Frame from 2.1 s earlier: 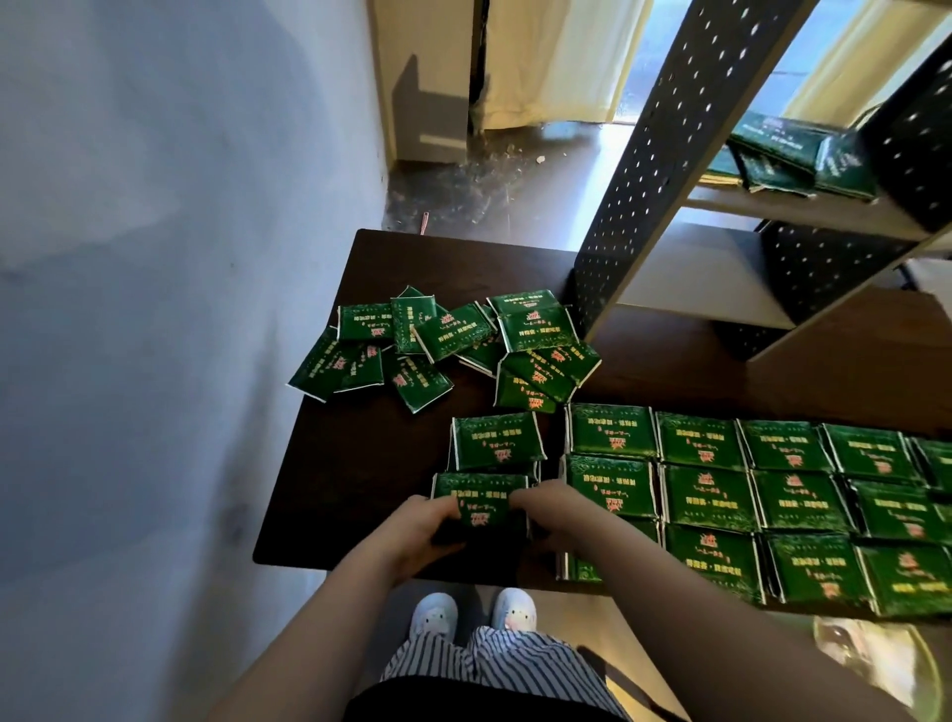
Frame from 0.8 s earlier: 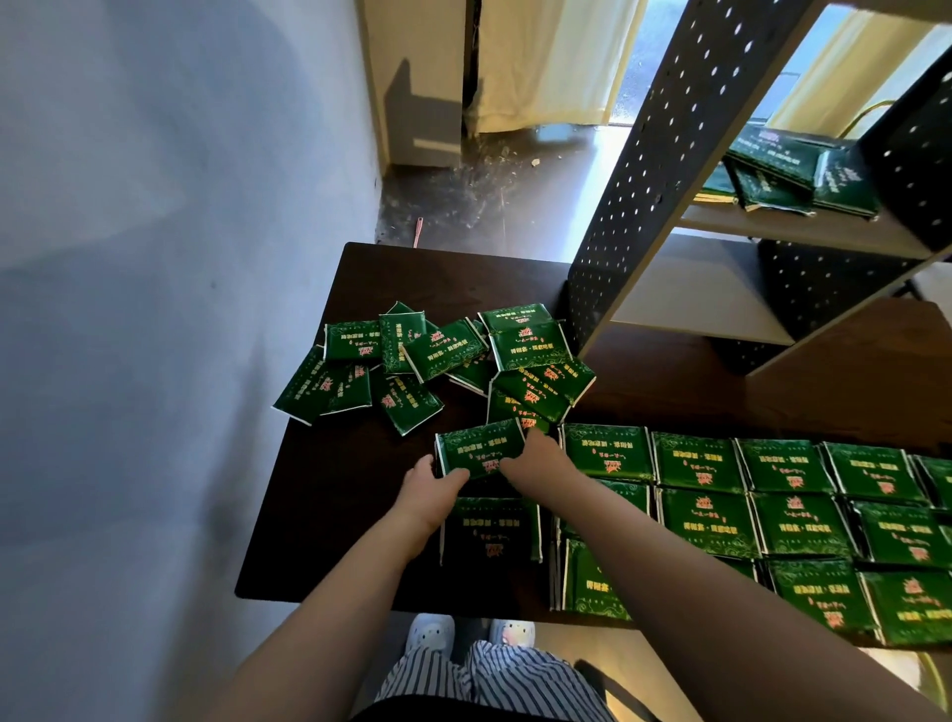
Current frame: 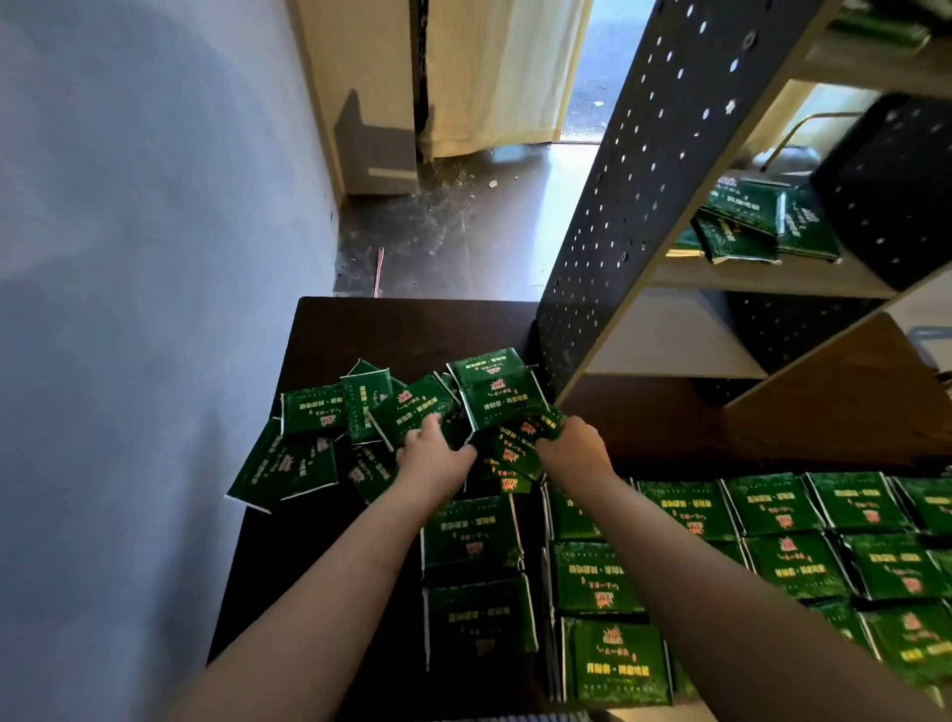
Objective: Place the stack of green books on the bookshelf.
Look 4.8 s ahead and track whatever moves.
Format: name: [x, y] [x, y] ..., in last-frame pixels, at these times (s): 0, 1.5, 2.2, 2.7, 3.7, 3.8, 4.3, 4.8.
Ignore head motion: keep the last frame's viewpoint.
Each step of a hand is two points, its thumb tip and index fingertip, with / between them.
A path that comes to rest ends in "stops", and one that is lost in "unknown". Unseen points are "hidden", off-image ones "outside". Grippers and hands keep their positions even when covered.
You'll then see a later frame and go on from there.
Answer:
stack of green packets: [507, 417] [497, 411] [496, 420] [498, 436] [508, 399] [506, 403] [508, 395] [505, 386]
left hand: [470, 443]/[435, 414] [488, 418]/[463, 392] [480, 386]/[472, 381] [482, 451]/[445, 434] [480, 401]/[429, 390] [491, 407]/[441, 383] [505, 404]/[462, 388] [502, 395]/[486, 397]
right hand: [546, 445]/[549, 452] [517, 429]/[539, 405] [525, 446]/[535, 431] [510, 422]/[544, 429] [511, 396]/[521, 392] [505, 411]/[513, 410] [496, 404]/[528, 417] [502, 407]/[517, 397]

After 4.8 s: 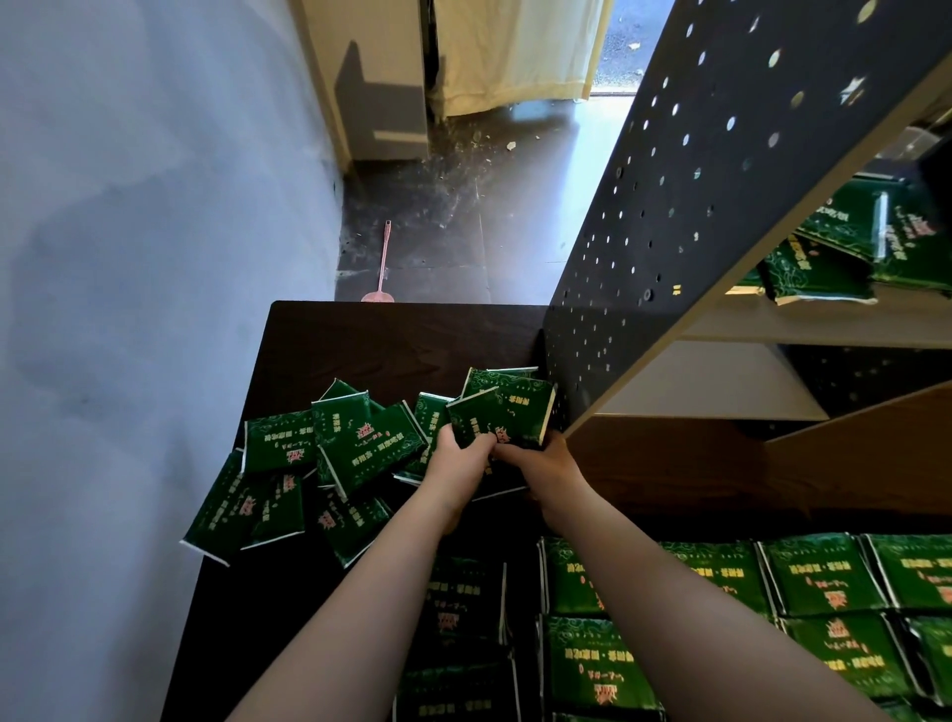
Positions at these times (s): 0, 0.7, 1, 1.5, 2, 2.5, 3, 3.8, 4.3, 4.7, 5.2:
stack of green packets: [501, 417] [519, 461] [530, 469] [539, 474] [533, 482] [520, 481] [513, 475] [542, 486] [560, 494] [577, 488] [577, 488]
left hand: [494, 434]/[477, 431] [504, 494]/[497, 409] [516, 493]/[540, 418] [522, 502]/[529, 435] [513, 504]/[528, 428] [497, 504]/[495, 444] [502, 503]/[478, 429] [519, 503]/[519, 501] [520, 492]/[482, 467] [385, 443]/[352, 417] [349, 450]/[275, 407]
right hand: [494, 448]/[514, 430] [528, 488]/[537, 437] [537, 498]/[544, 436] [552, 507]/[557, 430] [547, 513]/[550, 434] [539, 503]/[547, 446] [528, 499]/[542, 438] [568, 487]/[571, 482] [603, 479]/[622, 461] [512, 457]/[511, 437] [425, 438]/[462, 427]

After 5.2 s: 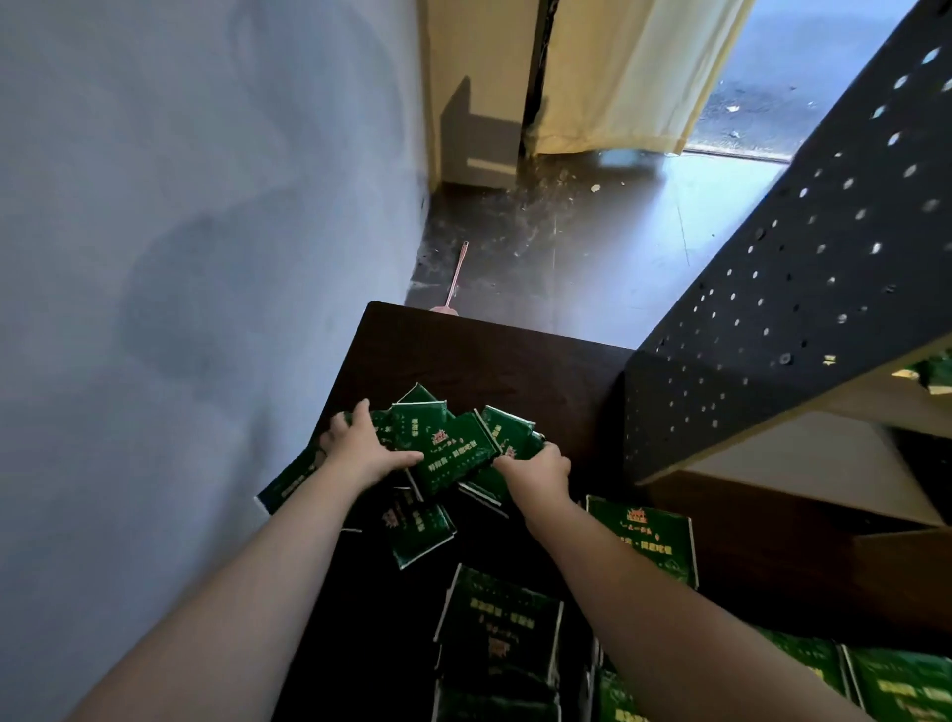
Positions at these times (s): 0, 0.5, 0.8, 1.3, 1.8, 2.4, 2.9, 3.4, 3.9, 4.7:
stack of green packets: [458, 451] [474, 456] [482, 460] [482, 457] [506, 446] [511, 443] [508, 461] [520, 485] [518, 490] [508, 489]
left hand: [423, 454]/[359, 399] [461, 464]/[415, 411] [449, 441]/[420, 418] [437, 462]/[436, 451] [506, 487]/[465, 445] [519, 488]/[485, 432] [516, 497]/[488, 448] [523, 530]/[515, 470] [520, 504]/[521, 496] [491, 511]/[496, 465]
right hand: [498, 457]/[532, 453] [473, 458]/[520, 448] [495, 458]/[531, 440] [519, 471]/[538, 443] [514, 457]/[543, 445] [509, 460]/[543, 418] [513, 490]/[546, 426] [525, 525]/[538, 454] [520, 538]/[536, 444] [532, 501]/[528, 449]

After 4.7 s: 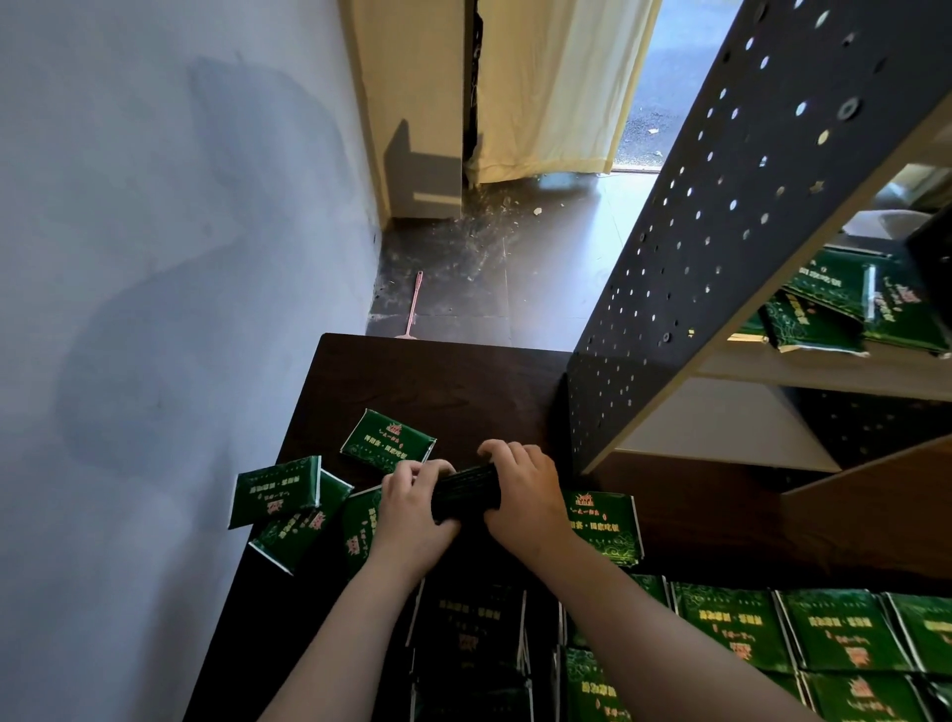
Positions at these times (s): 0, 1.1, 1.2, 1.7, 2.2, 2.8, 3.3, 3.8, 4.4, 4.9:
stack of green packets: [466, 491] [459, 501] [459, 498] [482, 491] [616, 511] [719, 516] [706, 532] [709, 533] stops
stack of green packets: [293, 512] [293, 512] [293, 512] [293, 512] [293, 512] [293, 512] [293, 512] [293, 512] [293, 512] [335, 501]
left hand: [451, 513]/[452, 470] [440, 526]/[446, 481] [438, 523]/[446, 477] [459, 524]/[435, 465] [585, 549]/[575, 503] [713, 538]/[697, 525] [712, 552]/[683, 531] [719, 547]/[694, 520] [548, 504]/[550, 480] [297, 501]/[289, 454]
right hand: [486, 498]/[478, 450] [494, 513]/[487, 481] [495, 511]/[486, 483] [511, 529]/[526, 466] [664, 549]/[668, 510] [771, 534]/[783, 514] [755, 545]/[754, 539] [758, 533]/[760, 528] [565, 486]/[565, 494] [383, 529]/[406, 500]

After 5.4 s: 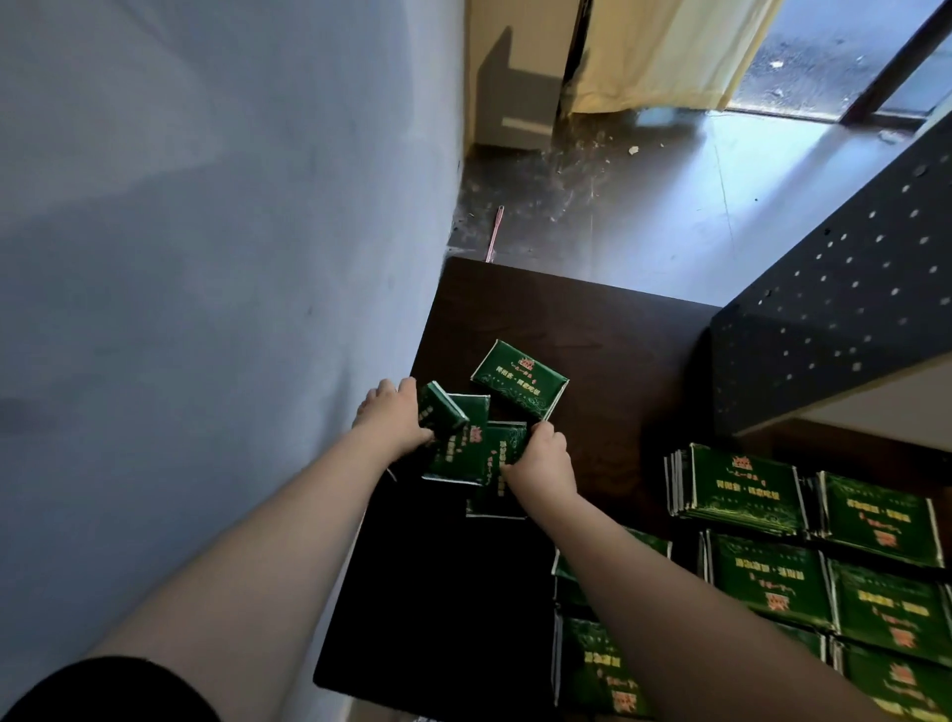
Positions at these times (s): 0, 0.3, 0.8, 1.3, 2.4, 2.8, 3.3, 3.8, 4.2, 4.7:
stack of green packets: [461, 439] [463, 441] [479, 421] [512, 392] [526, 412] [535, 430] [533, 436] [582, 453] [597, 470] [597, 475]
left hand: [430, 431]/[408, 387] [447, 447]/[404, 415] [480, 443]/[455, 430] [514, 419]/[492, 408] [503, 441]/[499, 383] [505, 446]/[513, 418] [495, 457]/[486, 415] [540, 444]/[530, 429] [570, 475]/[555, 461] [577, 486]/[548, 451]
right hand: [508, 468]/[532, 437] [509, 455]/[525, 432] [489, 437]/[497, 420] [522, 408]/[537, 367] [554, 443]/[556, 385] [558, 453]/[558, 417] [569, 465]/[569, 427] [626, 473]/[613, 459] [626, 491]/[639, 474] [619, 503]/[649, 489]

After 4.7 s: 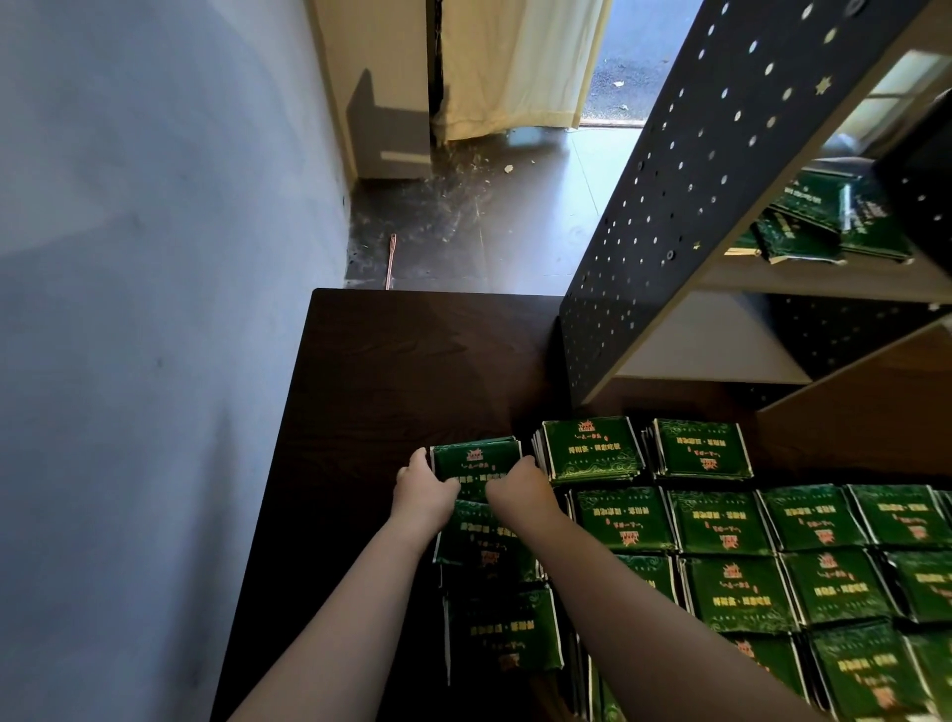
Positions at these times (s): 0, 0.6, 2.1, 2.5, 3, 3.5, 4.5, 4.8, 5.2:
stack of green packets: [474, 464] [496, 471] [474, 469] stops
left hand: [455, 478]/[429, 453] [487, 458]/[450, 427] [930, 328]/[866, 307] outside/[884, 267] [884, 306]/[823, 271] [804, 222]/[766, 143] [781, 204]/[728, 162] [778, 183]/[725, 163] [807, 178]/[751, 155]
right hand: [494, 485]/[524, 467] [514, 484]/[520, 485] outside/[934, 318] outside [927, 321]/[917, 287] [883, 206]/[917, 180] [930, 173]/[946, 157] [882, 176]/[891, 168] [865, 180]/[864, 184]

